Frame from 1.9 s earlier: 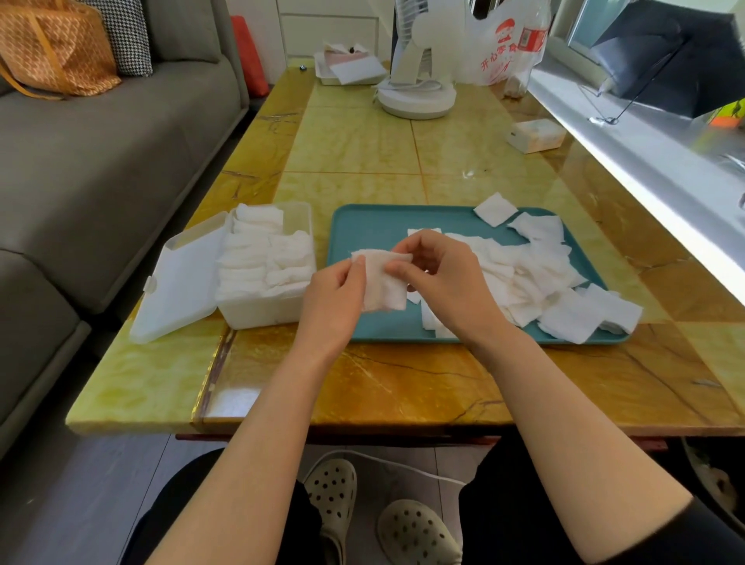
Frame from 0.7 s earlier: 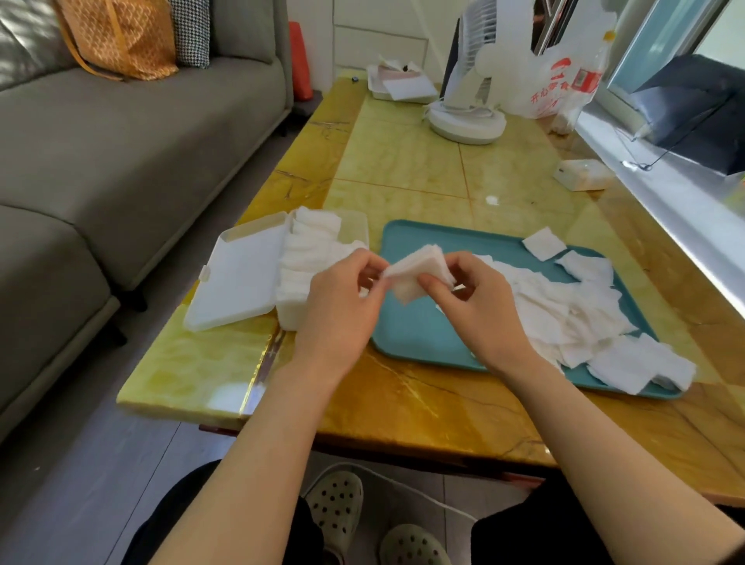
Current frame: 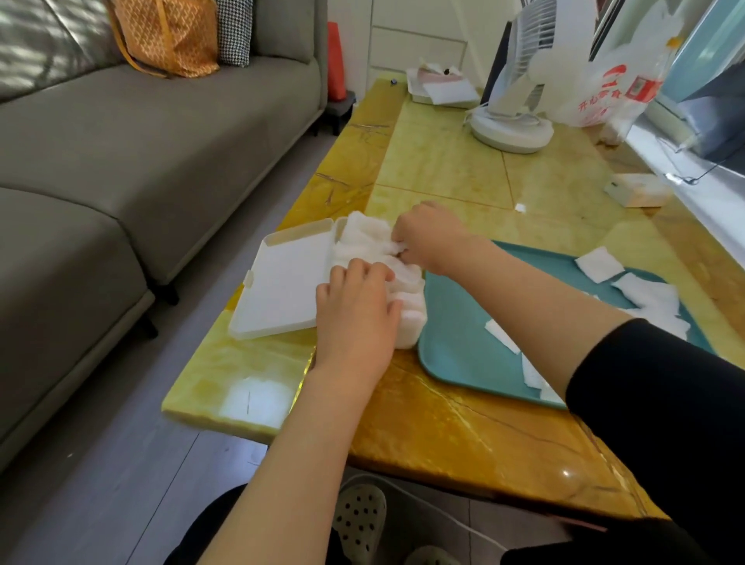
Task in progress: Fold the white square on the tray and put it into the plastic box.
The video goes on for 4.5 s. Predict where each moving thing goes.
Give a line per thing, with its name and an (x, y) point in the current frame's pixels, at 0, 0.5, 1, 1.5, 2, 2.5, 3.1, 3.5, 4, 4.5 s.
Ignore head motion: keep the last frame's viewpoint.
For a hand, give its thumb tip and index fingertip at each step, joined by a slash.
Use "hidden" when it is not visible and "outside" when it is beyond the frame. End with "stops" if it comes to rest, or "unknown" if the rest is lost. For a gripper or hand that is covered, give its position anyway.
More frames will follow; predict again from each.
stack of white cotton squares: hidden hidden hidden hidden hidden (547, 330) (530, 320) (504, 302) (530, 325) (538, 336)
left hand: (395, 287)/(390, 261) (395, 284)/(390, 258) (399, 284)/(401, 259) (494, 353)/(493, 337) (501, 344)/(497, 331) (565, 371)/(556, 354) (537, 312)/(531, 312) (497, 290)/(502, 293) (513, 317)/(526, 312) (527, 309)/(540, 320)
right hand: (404, 244)/(414, 244) (403, 250)/(400, 265) (463, 251)/(449, 241) (569, 325)/(616, 296) (576, 321)/(569, 327) (578, 303)/(572, 300) (548, 310)/(537, 314) (547, 320)/(537, 315) (554, 306)/(548, 305) (548, 306)/(545, 302)

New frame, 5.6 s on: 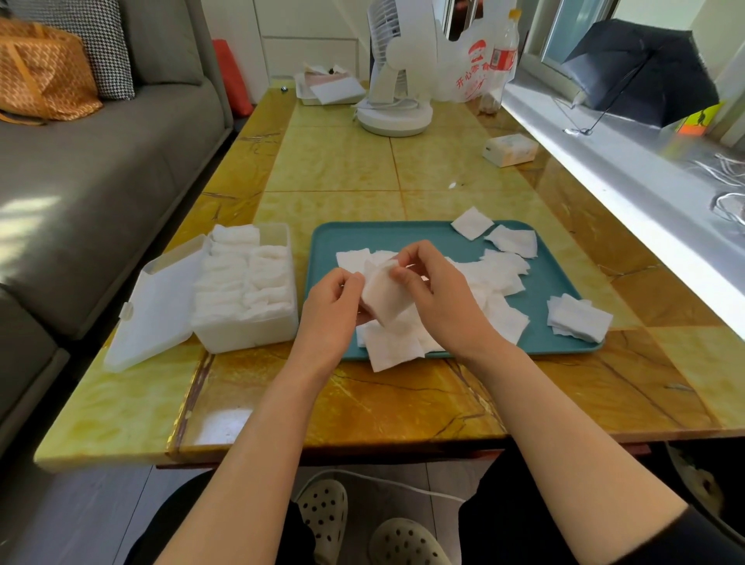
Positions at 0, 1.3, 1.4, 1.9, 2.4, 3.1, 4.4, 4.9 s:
stack of white cotton squares: (385, 292) (346, 284) (345, 280) (338, 275) (337, 277) (345, 298) (364, 279) (344, 278)
white cotton square: hidden hidden hidden (378, 302) (372, 322) (375, 307) hidden hidden
left hand: (356, 272)/(365, 293) (350, 275)/(347, 274) (347, 273)/(344, 275) (339, 270)/(336, 277) (335, 271)/(330, 274) (346, 287)/(345, 285) (366, 268)/(372, 270) (342, 268)/(349, 270)
right hand: (393, 265)/(392, 269) (402, 302)/(407, 274) (410, 293)/(411, 273) (379, 314)/(375, 305) (367, 337)/(374, 284) (388, 309)/(386, 300) (395, 266)/(389, 262) (404, 265)/(405, 265)

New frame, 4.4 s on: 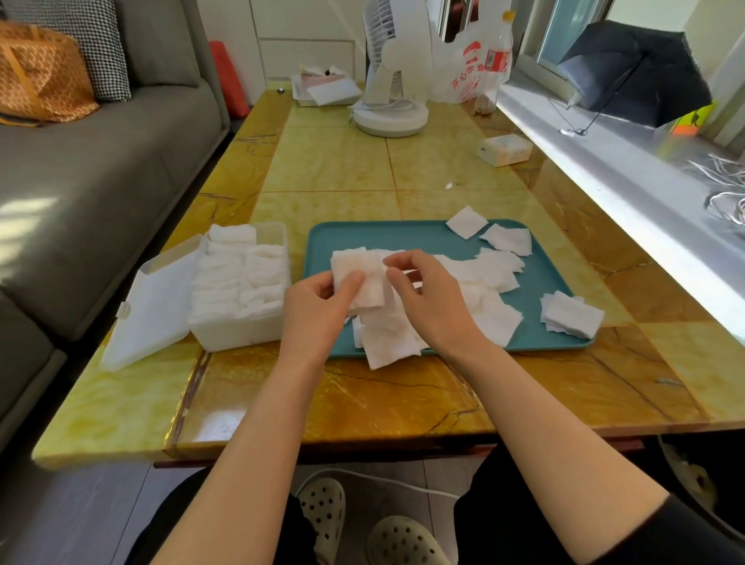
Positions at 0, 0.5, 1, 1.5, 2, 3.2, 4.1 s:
stack of white cotton squares: (359, 277) (339, 276) (361, 283) (349, 278) (335, 282) (342, 284) (359, 297)
white cotton square: hidden hidden hidden hidden (389, 292) (394, 258) (375, 259)
left hand: (361, 266)/(366, 267) (337, 266)/(344, 268) (359, 263)/(379, 270) (351, 268)/(356, 263) (338, 268)/(341, 268) (345, 272)/(354, 280) (350, 268)/(369, 275)
right hand: (389, 264)/(384, 260) (398, 263)/(400, 263) (372, 274)/(377, 282) (375, 309)/(380, 285) (397, 278)/(404, 300) (402, 249)/(398, 254) (382, 256)/(373, 262)

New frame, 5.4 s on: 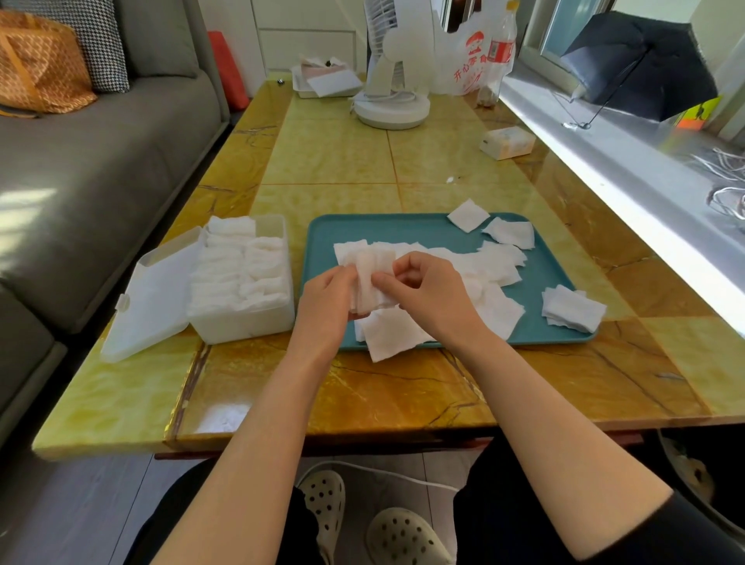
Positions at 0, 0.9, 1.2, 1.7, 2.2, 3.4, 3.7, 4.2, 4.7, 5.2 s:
clear plastic box with hinged lid: (218, 284) (218, 284) (218, 284) (218, 284) (218, 284) (218, 284) (218, 284) (218, 284) (210, 284) (204, 345)
stack of white cotton squares: (372, 280) (337, 270) (338, 275) (358, 286) (380, 310) (378, 284) (376, 282) (361, 286) (359, 286) (311, 246)
white cotton square: (393, 334) (386, 323) (393, 268) (387, 301) hidden hidden hidden hidden hidden hidden
left hand: (354, 260)/(378, 272) (340, 264)/(340, 256) (342, 269)/(342, 266) (375, 276)/(375, 290) (380, 290)/(387, 307) (366, 264)/(389, 270) (387, 269)/(391, 265) (350, 276)/(356, 269) (260, 300)/(273, 291) (258, 283)/(257, 276)
right hand: (372, 271)/(385, 277) (381, 309)/(380, 311) (399, 257)/(397, 266) (376, 286)/(378, 292) (378, 297)/(393, 289) (379, 269)/(392, 282) (380, 275)/(388, 279) (358, 288)/(360, 268) (359, 285)/(366, 272) (315, 244)/(328, 234)

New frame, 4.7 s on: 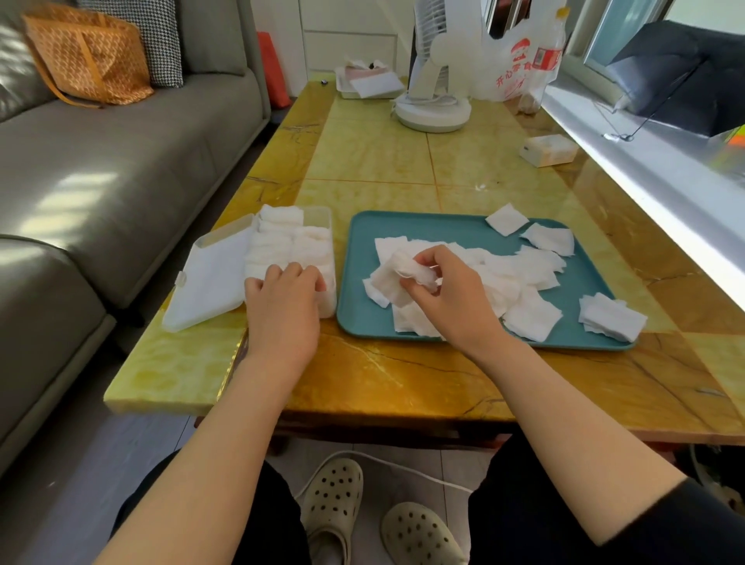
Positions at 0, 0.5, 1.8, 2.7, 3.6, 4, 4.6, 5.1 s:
clear plastic box with hinged lid: (265, 266) (259, 320) (279, 321) (246, 321) (260, 317) stops
stack of white cotton squares: (403, 277) (364, 235) (263, 253) hidden hidden hidden hidden hidden
stack of white cotton squares: hidden hidden hidden hidden (453, 280) (459, 253) (427, 244) (427, 272)
left hand: (310, 284)/(321, 277) (314, 266)/(311, 260) (262, 268)/(266, 262) (321, 247)/(320, 233) (419, 308)/(415, 296) (421, 269)/(416, 258) (432, 248)/(438, 256) (422, 277)/(436, 292)
right hand: (403, 277)/(410, 265) (368, 234)/(380, 226) (263, 255)/(255, 252) (357, 225)/(331, 230) (446, 275)/(459, 266) (472, 241)/(464, 246) (434, 250)/(421, 255) (426, 250)/(432, 269)

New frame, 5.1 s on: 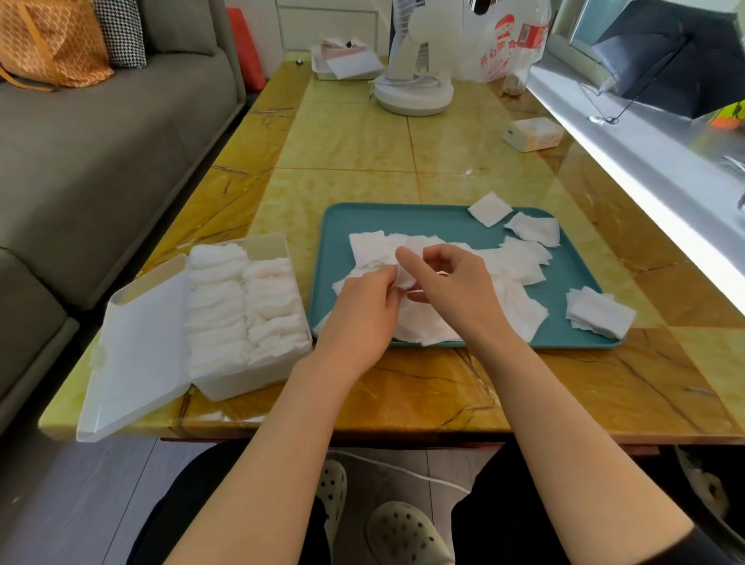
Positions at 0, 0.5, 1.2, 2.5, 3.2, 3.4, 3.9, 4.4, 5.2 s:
stack of white cotton squares: (402, 271) (390, 265) (408, 264) (362, 249) (366, 254) (366, 258) (401, 266) (385, 262) (366, 259)
white cotton square: hidden hidden hidden (422, 265) (425, 267) (435, 238) (410, 266) hidden hidden
left hand: (396, 278)/(411, 294) (381, 266)/(389, 279) (390, 267)/(420, 267) (352, 242)/(350, 266) (355, 246)/(352, 276) (357, 252)/(352, 281) (401, 253)/(412, 274) (385, 253)/(389, 273) (359, 251)/(367, 268)
right hand: (400, 248)/(407, 267) (448, 224)/(437, 228) (416, 250)/(420, 249) (440, 241)/(436, 242) (450, 250)/(444, 248) (462, 233)/(454, 230) (423, 251)/(419, 249) (435, 251)/(435, 249) (390, 267)/(383, 256)

